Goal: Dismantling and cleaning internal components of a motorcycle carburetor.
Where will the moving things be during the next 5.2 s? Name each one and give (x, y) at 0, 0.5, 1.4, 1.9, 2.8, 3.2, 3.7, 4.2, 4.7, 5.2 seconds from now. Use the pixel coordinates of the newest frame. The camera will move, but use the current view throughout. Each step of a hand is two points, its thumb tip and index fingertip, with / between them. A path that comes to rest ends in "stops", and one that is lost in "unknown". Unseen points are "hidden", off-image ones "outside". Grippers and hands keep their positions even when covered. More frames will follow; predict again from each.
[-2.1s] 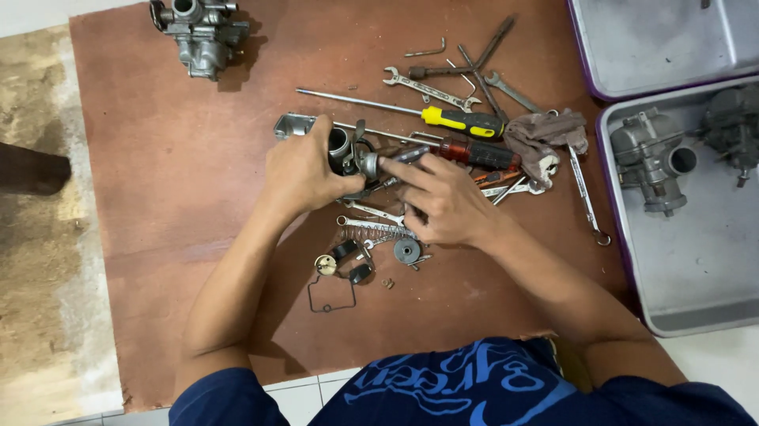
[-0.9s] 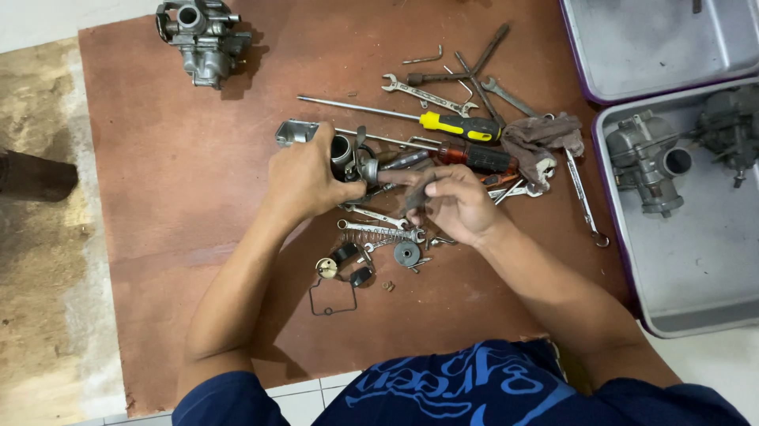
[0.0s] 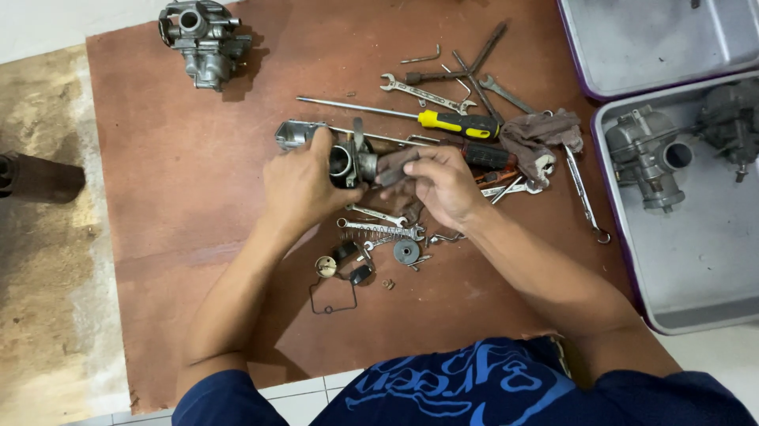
grey metal carburetor body: (350, 164) (344, 168) (341, 171) (343, 170) (344, 170) (344, 169) (344, 170) (331, 181) (326, 203) (332, 191)
small piece of grey sandpaper: (396, 169) (388, 175) (409, 167) (392, 184) (393, 172) (392, 177) (388, 172) (375, 180) hidden hidden
left hand: (361, 193)/(325, 157) (345, 214)/(318, 171) (348, 216)/(315, 191) (337, 205)/(319, 190) (320, 184)/(321, 182) (317, 177)/(317, 180) (317, 179)/(318, 179) (343, 234)/(300, 201) (317, 234)/(311, 171) (319, 221)/(320, 161)
right hand: (406, 166)/(390, 165) (388, 183)/(377, 182) (397, 167)/(389, 165) (387, 180)/(381, 178) (384, 182)/(380, 183) (386, 187)/(384, 193) (375, 185)/(374, 182) (369, 181)/(359, 176) (358, 195)/(340, 195) (351, 191)/(344, 189)

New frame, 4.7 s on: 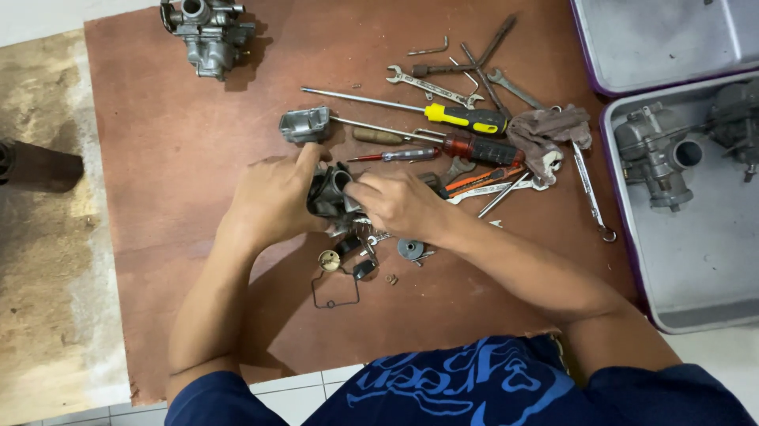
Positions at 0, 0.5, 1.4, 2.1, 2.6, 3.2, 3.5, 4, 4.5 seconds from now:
grey metal carburetor body: (332, 193) (338, 181) stops
left hand: (322, 225)/(317, 160) (324, 211)/(326, 150) (337, 214)/(330, 151) stops
right hand: (365, 186)/(346, 186) (358, 181)/(351, 180) (362, 192)/(343, 176) (381, 225)/(350, 170) (362, 231)/(337, 173) (353, 222)/(338, 170) (356, 233)/(337, 174) (382, 231)/(353, 176) (356, 223)/(349, 176)

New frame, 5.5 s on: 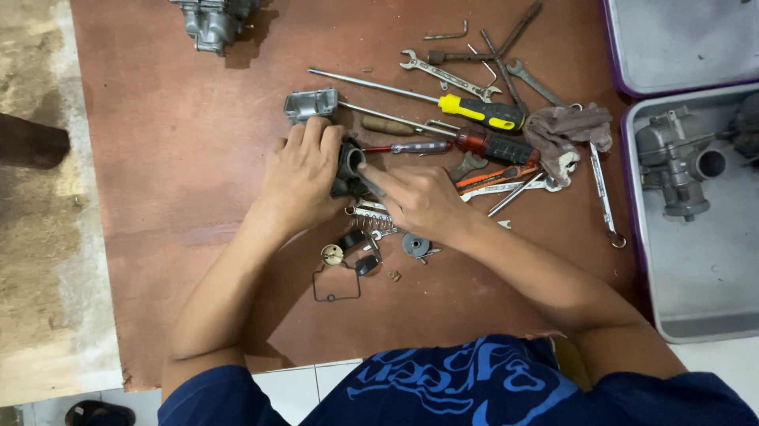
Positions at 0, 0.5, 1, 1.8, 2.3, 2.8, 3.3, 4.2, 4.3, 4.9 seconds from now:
small piece of grey sandpaper: (370, 187) hidden hidden hidden hidden (366, 158) (358, 161) hidden hidden hidden
right hand: (382, 179)/(361, 167) (384, 180)/(363, 167) (377, 170)/(361, 160) (371, 160)/(356, 144) (367, 153)/(370, 136) (376, 158)/(367, 166) (358, 161)/(350, 177) (366, 175)/(359, 195) (363, 175)/(358, 191) (363, 193)/(356, 198)

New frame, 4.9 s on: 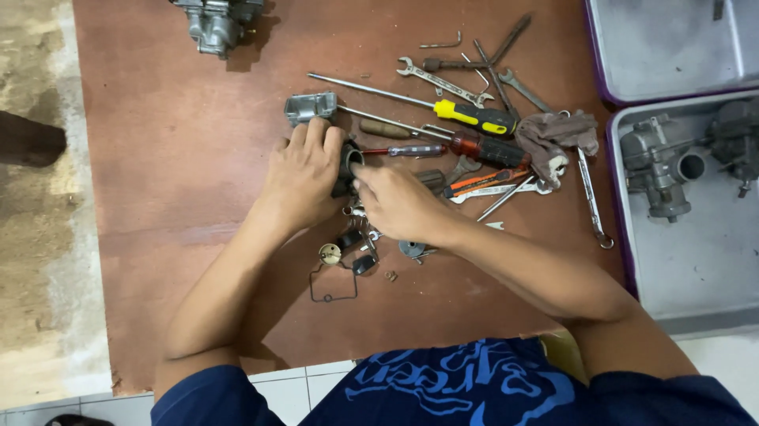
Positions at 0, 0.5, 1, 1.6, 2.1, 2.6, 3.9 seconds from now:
left hand: (334, 199)/(332, 144) (335, 199)/(331, 144) (332, 196)/(334, 143) (338, 201)/(333, 143) (338, 199)/(334, 143) (336, 199)/(335, 145) (345, 212)/(349, 137)
right hand: (361, 191)/(353, 196) (372, 182)/(355, 176) (364, 190)/(351, 190) (366, 165)/(359, 154) (370, 159)/(365, 148) (392, 175)/(359, 168) (363, 174)/(351, 178)

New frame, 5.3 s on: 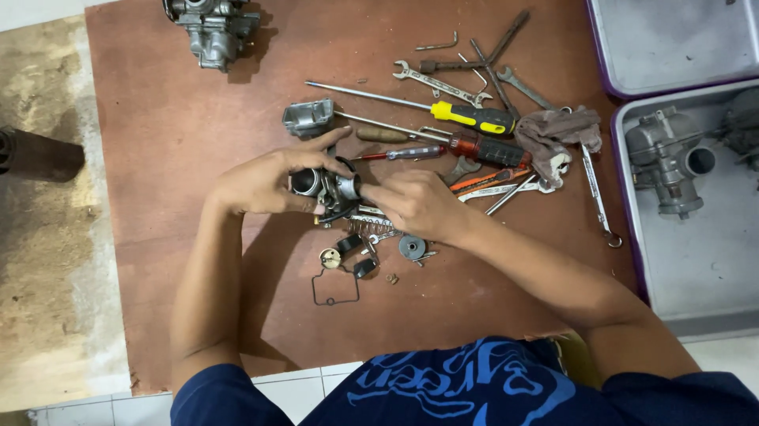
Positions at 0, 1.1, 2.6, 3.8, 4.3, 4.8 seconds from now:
dirty brownish-grey rag: (556, 138) (556, 138) (556, 138) (511, 121) (481, 119) (486, 120)
left hand: (322, 211)/(352, 175) (323, 212)/(351, 178) (323, 211)/(347, 183) (322, 210)/(346, 180) (322, 209)/(348, 180) (311, 214)/(338, 187)
right hand: (378, 192)/(360, 186) (386, 192)/(359, 190) (379, 198)/(352, 189) (516, 128)/(506, 111) (513, 120)/(513, 120) (527, 130)/(534, 117)

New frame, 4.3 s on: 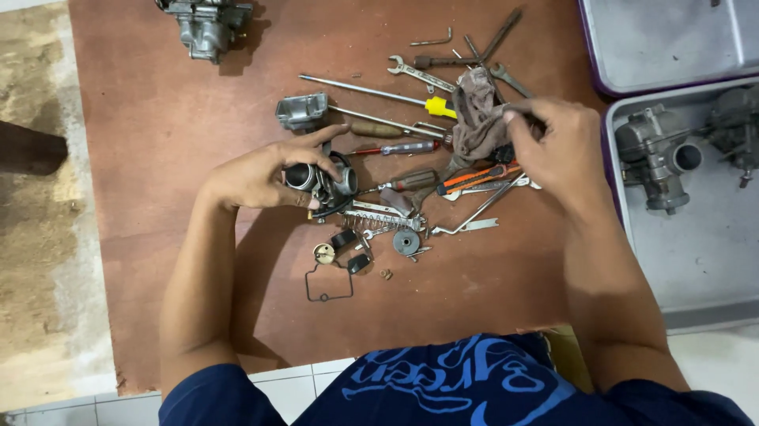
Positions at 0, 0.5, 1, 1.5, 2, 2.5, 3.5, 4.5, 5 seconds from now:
dirty brownish-grey rag: (478, 118) (482, 120) (465, 127) (478, 143) (473, 144) (443, 149) (444, 156) (461, 161) (394, 184)
left hand: (321, 207)/(347, 177) (309, 212)/(337, 185) (320, 209)/(345, 180) (320, 209)/(345, 180) (303, 207)/(336, 186) (320, 208)/(344, 180) (320, 207)/(345, 179) (308, 209)/(336, 183) (321, 205)/(347, 175)
right hand: (509, 119)/(509, 119) (521, 130)/(528, 117) (479, 178)/(512, 190) (475, 131)/(476, 126) (480, 117)/(500, 105) (455, 128)/(470, 106) (440, 133)/(434, 105) (474, 130)/(462, 110) (378, 168)/(374, 161)

